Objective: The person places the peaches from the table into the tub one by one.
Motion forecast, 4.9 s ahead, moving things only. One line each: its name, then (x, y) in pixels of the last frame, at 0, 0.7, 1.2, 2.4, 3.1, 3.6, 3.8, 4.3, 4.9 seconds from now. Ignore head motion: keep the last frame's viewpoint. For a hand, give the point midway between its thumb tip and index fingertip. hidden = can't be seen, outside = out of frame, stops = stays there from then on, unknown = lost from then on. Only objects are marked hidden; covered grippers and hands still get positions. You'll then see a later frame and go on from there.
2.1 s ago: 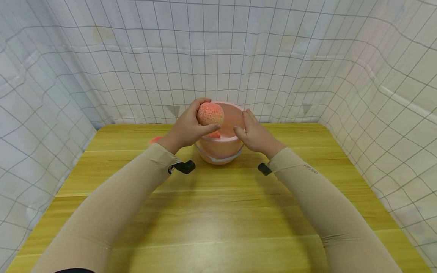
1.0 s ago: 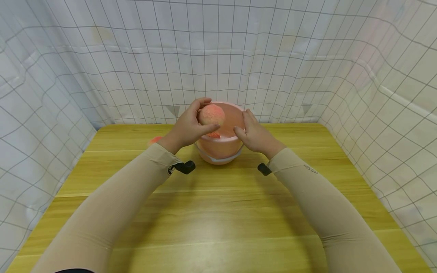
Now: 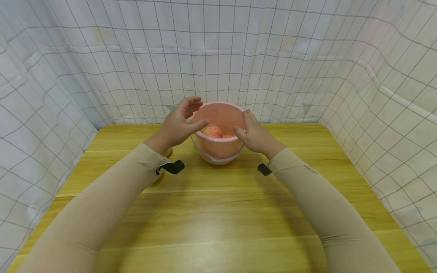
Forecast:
speckled red and pale yellow peach: (158, 177) (158, 177) (158, 177) (158, 177) (152, 168) stops
left hand: (198, 111) (181, 124) (169, 137) (152, 162) (152, 165) (152, 167) stops

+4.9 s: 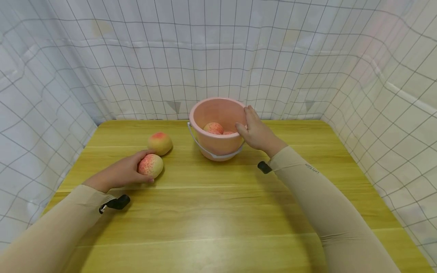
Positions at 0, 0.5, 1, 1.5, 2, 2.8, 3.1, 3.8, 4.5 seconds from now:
speckled red and pale yellow peach: (151, 166) (151, 167) (151, 167) (151, 167) (151, 166) (152, 164) (153, 163) (156, 156) (158, 150)
left hand: (149, 165) (150, 166) (150, 167) (150, 166) (149, 166) (151, 164) (153, 162) (157, 156) (159, 150)

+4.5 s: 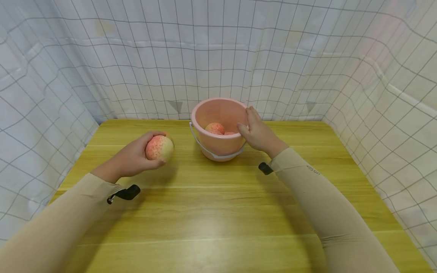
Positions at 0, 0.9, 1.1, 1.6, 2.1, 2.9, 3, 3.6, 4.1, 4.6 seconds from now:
speckled red and pale yellow peach: (159, 149) (161, 141) (164, 137) (176, 123) (190, 113) (208, 107) (210, 106) (219, 107) (221, 108) (222, 109)
left hand: (160, 149) (162, 141) (164, 137) (177, 124) (190, 115) (207, 108) (209, 107) (218, 106) (220, 108) (220, 109)

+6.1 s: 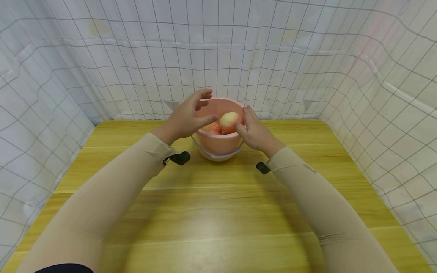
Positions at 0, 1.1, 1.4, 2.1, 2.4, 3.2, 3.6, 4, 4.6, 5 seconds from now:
left hand: (208, 105) (165, 117) (161, 124) (158, 137) (157, 138) (158, 143) stops

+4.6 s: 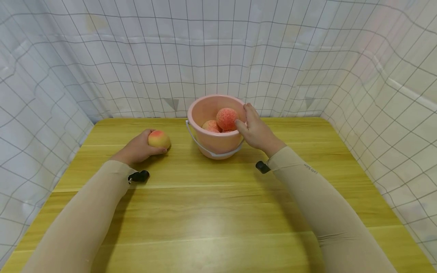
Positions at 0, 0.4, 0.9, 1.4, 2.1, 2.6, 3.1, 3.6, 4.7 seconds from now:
smooth yellow peach with red blush: (159, 140) (159, 140) (159, 141) (159, 140) (159, 139) (154, 133) (152, 129) (151, 128) (148, 117)
left hand: (156, 141) (157, 140) (156, 141) (156, 142) (155, 140) (152, 134) (150, 130) (149, 128) (147, 117)

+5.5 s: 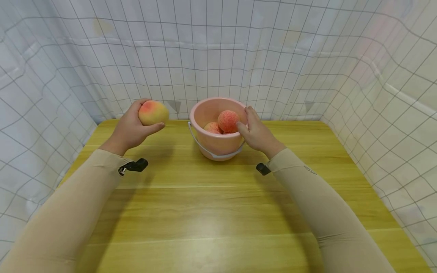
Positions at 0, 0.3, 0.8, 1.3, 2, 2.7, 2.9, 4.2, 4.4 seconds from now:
smooth yellow peach with red blush: (154, 114) (155, 112) (159, 110) (163, 108) (166, 107) (172, 105) (174, 105) (193, 103) (197, 103)
left hand: (152, 112) (153, 111) (157, 109) (162, 108) (165, 106) (171, 104) (173, 104) (191, 102) (196, 103)

